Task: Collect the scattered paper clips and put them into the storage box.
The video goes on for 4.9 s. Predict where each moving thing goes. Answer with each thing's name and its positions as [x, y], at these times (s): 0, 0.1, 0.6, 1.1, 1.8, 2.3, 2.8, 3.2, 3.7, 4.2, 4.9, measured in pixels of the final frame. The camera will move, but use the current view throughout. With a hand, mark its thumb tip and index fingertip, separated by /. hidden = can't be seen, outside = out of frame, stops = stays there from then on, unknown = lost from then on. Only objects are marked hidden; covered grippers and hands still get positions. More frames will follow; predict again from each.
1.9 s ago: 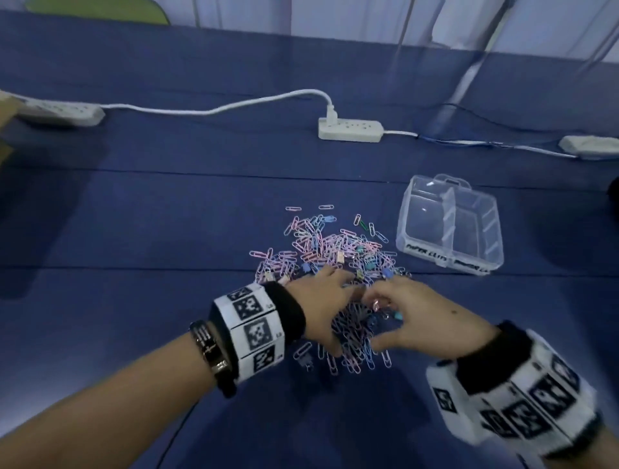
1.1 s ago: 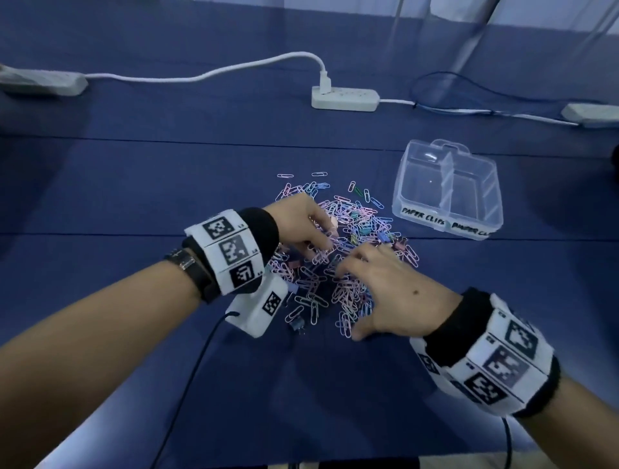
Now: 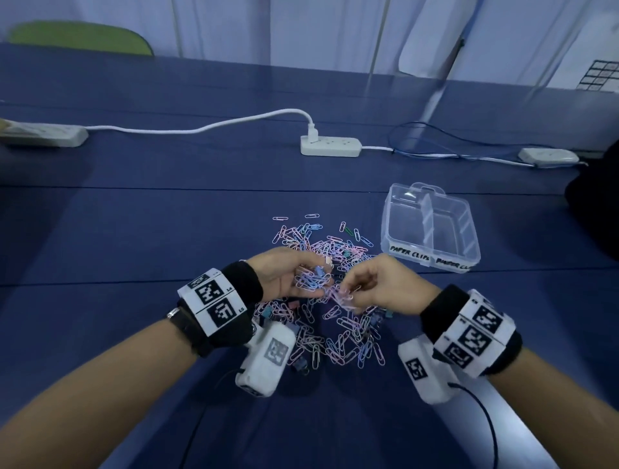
bunch of pastel paper clips: [311, 279] [312, 281] [313, 283] [316, 286] [402, 207] [408, 231] stops
small bunch of pastel paper clips: [342, 296] [344, 290] [363, 288] [379, 290] [398, 288] [422, 221] hidden hidden hidden hidden hidden
bunch of pastel paper clips: hidden hidden hidden hidden hidden hidden hidden hidden [324, 255] [328, 261] [336, 266]
cream binder clip: hidden hidden hidden hidden hidden hidden hidden hidden [323, 254] [322, 253] [327, 276]
left hand: [328, 261]/[333, 270] [327, 265]/[333, 273] [329, 264]/[337, 275] [331, 276]/[343, 281] [413, 171]/[421, 201] [377, 215]/[378, 217] [343, 287]/[357, 245] [334, 266]/[341, 262] [332, 244]/[339, 246] [340, 242]/[341, 253] [337, 247]/[353, 254]
right hand: [346, 304]/[339, 301] [350, 297]/[346, 291] [362, 287]/[362, 282] [346, 263]/[362, 282] [393, 300]/[401, 319] [421, 203]/[418, 217] [403, 215]/[398, 207] [360, 291]/[351, 236] [347, 283]/[342, 258] [355, 261]/[352, 264] [341, 247]/[348, 256]

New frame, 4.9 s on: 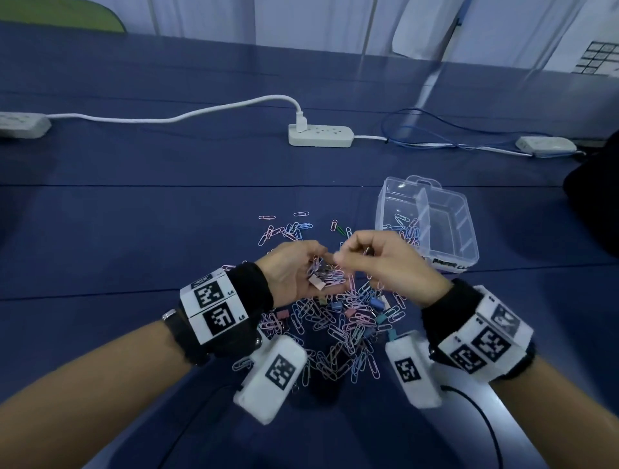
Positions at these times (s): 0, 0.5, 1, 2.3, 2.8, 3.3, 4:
bunch of pastel paper clips: [327, 273] [315, 264] [325, 263] [323, 245] [405, 224] [406, 230] [406, 230]
small bunch of pastel paper clips: hidden hidden [369, 259] [379, 288] [414, 296] [400, 294] hidden
cream binder clip: [317, 282] [326, 259] [335, 295] stops
left hand: [329, 252]/[346, 259] [321, 242]/[336, 255] [324, 237]/[348, 253] [327, 227]/[341, 234] [428, 163]/[426, 215] [442, 195]/[426, 194] [393, 278]/[389, 271]
right hand: [332, 255]/[340, 265] [321, 262]/[318, 269] [330, 260]/[333, 254] [349, 294]/[358, 297] [395, 264]/[395, 285] [390, 262]/[382, 283] [406, 226]/[359, 248]

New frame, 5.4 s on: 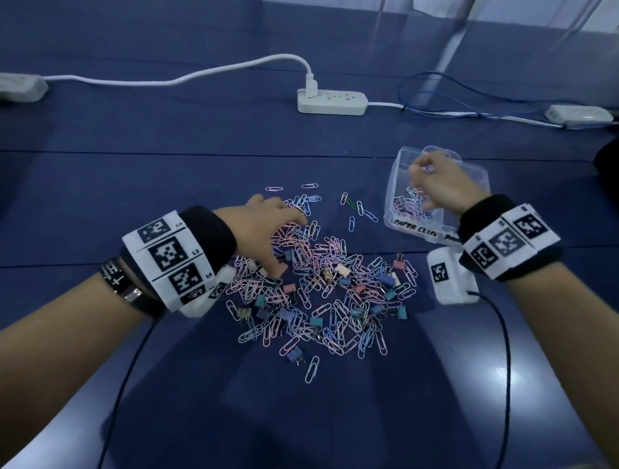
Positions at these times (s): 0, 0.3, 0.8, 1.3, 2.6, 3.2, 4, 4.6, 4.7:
bunch of pastel paper clips: hidden hidden hidden [304, 246] [325, 253] [331, 251] [323, 235] [388, 171] [405, 181]
bunch of pastel paper clips: hidden hidden hidden [335, 266] [380, 246] [428, 181] hidden hidden hidden
left hand: [281, 277]/[309, 223] [287, 289]/[311, 231] [299, 263]/[309, 258] [304, 252]/[310, 251] [328, 236]/[353, 248] [332, 246]/[349, 247] [337, 218]/[349, 224] [391, 110]/[404, 170] [412, 97]/[418, 174]
right hand: [408, 165]/[407, 170] [377, 190]/[374, 167] [312, 301]/[303, 241] [329, 267]/[324, 264] [358, 224]/[347, 235] [417, 153]/[408, 151] [325, 259]/[320, 241] [346, 304]/[334, 273] [354, 300]/[340, 261]

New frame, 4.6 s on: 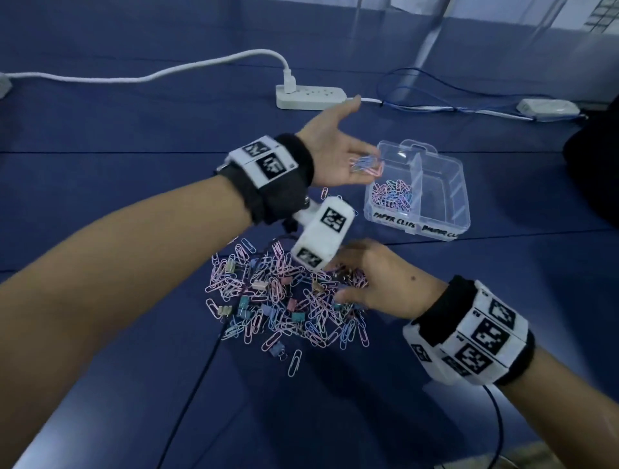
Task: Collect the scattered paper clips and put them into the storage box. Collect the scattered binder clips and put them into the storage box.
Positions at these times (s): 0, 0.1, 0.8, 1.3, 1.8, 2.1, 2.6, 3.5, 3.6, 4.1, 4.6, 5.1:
bunch of pastel paper clips: [365, 164] [382, 174] hidden hidden hidden hidden hidden hidden hidden hidden hidden hidden
bunch of pastel paper clips: hidden hidden hidden hidden hidden hidden [292, 244] [399, 193] [400, 193] hidden hidden hidden
small bunch of pastel paper clips: hidden hidden hidden hidden hidden hidden [324, 250] [396, 252] [395, 248] [410, 164] [381, 187] hidden
left hand: [365, 104]/[380, 164] [385, 91]/[395, 167] [283, 204]/[288, 180] [254, 200]/[265, 181] [305, 279]/[305, 243] [301, 271]/[304, 251] [288, 246]/[296, 247] [399, 186]/[409, 189] [397, 183]/[408, 187] [267, 236]/[281, 212] [241, 260]/[251, 240] [264, 275]/[275, 262]
right hand: [327, 298]/[315, 267] [334, 293]/[321, 255] [333, 215]/[323, 188] [330, 241]/[312, 235] [316, 269]/[310, 234] [316, 279]/[308, 244] [321, 253]/[325, 257] [392, 260]/[391, 259] [391, 257]/[388, 254] [403, 179]/[399, 166] [386, 190]/[382, 187] [332, 242]/[326, 238]

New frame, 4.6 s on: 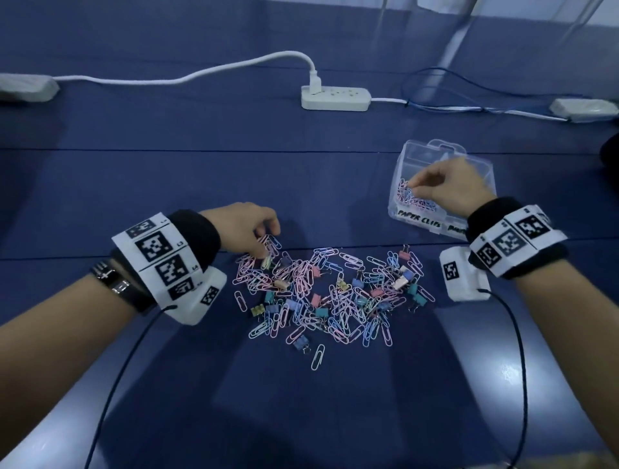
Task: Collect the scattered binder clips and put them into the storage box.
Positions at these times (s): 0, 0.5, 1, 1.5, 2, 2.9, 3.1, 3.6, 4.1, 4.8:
pink binder clip: hidden hidden hidden [341, 228] [350, 209] stops
bunch of pastel paper clips: hidden hidden hidden hidden hidden hidden hidden [333, 257] [396, 181] [424, 190]
bunch of pastel paper clips: hidden hidden hidden hidden hidden hidden hidden hidden [295, 269] [397, 178]
left hand: [266, 255]/[276, 236] [288, 271]/[299, 259] [302, 232]/[296, 234] [273, 280]/[273, 262] [269, 256]/[282, 260] [247, 302]/[270, 246] [256, 304]/[277, 253] [288, 291]/[290, 281] [290, 280]/[293, 269] [390, 185]/[390, 174]
right hand: [411, 190]/[407, 187] [357, 240]/[351, 236] [332, 275]/[326, 272] [334, 235]/[337, 227] [307, 290]/[306, 235] [299, 292]/[272, 247] [309, 285]/[286, 261] [338, 251]/[323, 258] [394, 184]/[390, 172] [437, 174]/[429, 174]

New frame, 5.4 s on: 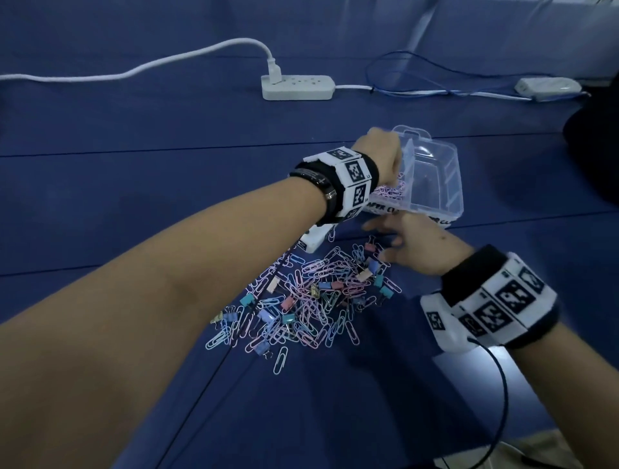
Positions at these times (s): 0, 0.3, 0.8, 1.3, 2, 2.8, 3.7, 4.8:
bunch of pastel paper clips: [395, 184] [388, 183] [382, 182] hidden hidden hidden hidden hidden
bunch of blue and pink paper clips: hidden hidden hidden [336, 273] [329, 247] [334, 234] [341, 202] [399, 187]
left hand: [391, 177]/[394, 177] [375, 164]/[387, 171] [333, 282]/[366, 239] [335, 279]/[336, 272] [327, 253]/[327, 247] [324, 235]/[328, 231] [326, 206]/[326, 200] [392, 179]/[397, 184]
right hand: [377, 252]/[361, 223] [369, 241]/[366, 237] [391, 256]/[359, 218] [384, 277]/[375, 269] [389, 283]/[381, 283] [366, 230]/[367, 226] [336, 238]/[348, 201] [384, 289]/[371, 274]

